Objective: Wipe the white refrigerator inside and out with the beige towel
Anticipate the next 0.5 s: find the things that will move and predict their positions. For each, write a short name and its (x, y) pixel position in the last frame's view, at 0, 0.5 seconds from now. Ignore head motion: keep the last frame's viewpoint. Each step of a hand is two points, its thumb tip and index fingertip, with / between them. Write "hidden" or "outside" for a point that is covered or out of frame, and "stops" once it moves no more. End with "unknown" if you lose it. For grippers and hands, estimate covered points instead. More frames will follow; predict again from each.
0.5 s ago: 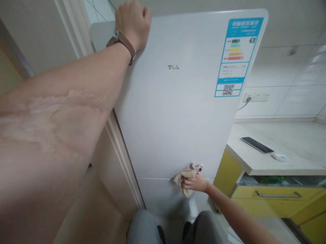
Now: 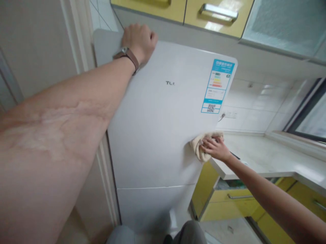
beige towel: (205, 145) (192, 56)
right hand: (207, 147)/(199, 147) (179, 61)/(182, 43)

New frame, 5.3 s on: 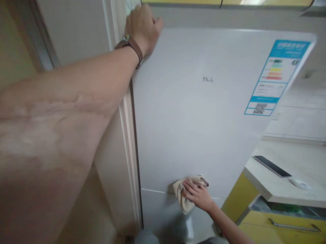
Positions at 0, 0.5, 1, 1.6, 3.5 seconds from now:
beige towel: (188, 191) (228, 75) (200, 45) (276, 45) (278, 111)
left hand: (160, 18)/(152, 24) (165, 18)/(155, 35) (166, 19)/(157, 38) (162, 22)/(155, 35) (157, 22)/(151, 29)
right hand: (189, 192)/(183, 191) (217, 83)/(220, 69) (186, 57)/(188, 37) (258, 61)/(272, 45) (258, 122)/(279, 108)

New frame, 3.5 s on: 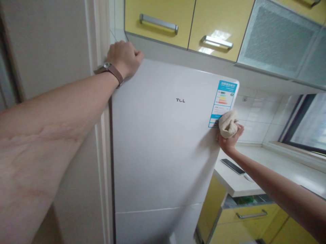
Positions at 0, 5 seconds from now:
beige towel: (229, 125) (216, 162)
right hand: (219, 133)/(229, 123) (207, 166)/(214, 163)

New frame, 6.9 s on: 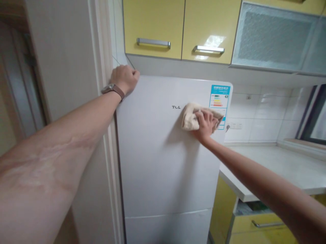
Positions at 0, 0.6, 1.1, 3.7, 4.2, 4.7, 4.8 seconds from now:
beige towel: (201, 117) (191, 103) (189, 117) (185, 156) (183, 195) (169, 211) (165, 199)
right hand: (193, 123)/(194, 116) (181, 113)/(183, 104) (177, 126)/(179, 116) (178, 162)/(174, 159) (181, 201)/(175, 202) (165, 217)/(161, 216) (161, 203)/(157, 202)

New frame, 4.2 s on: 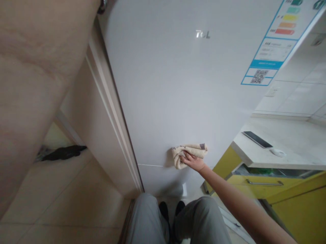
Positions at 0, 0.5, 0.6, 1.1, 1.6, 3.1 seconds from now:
beige towel: (188, 155) (173, 164) (171, 156) outside outside outside
right hand: (185, 158)/(180, 159) (170, 167)/(167, 166) (167, 158)/(163, 157) (197, 11)/outside outside (186, 4)/outside

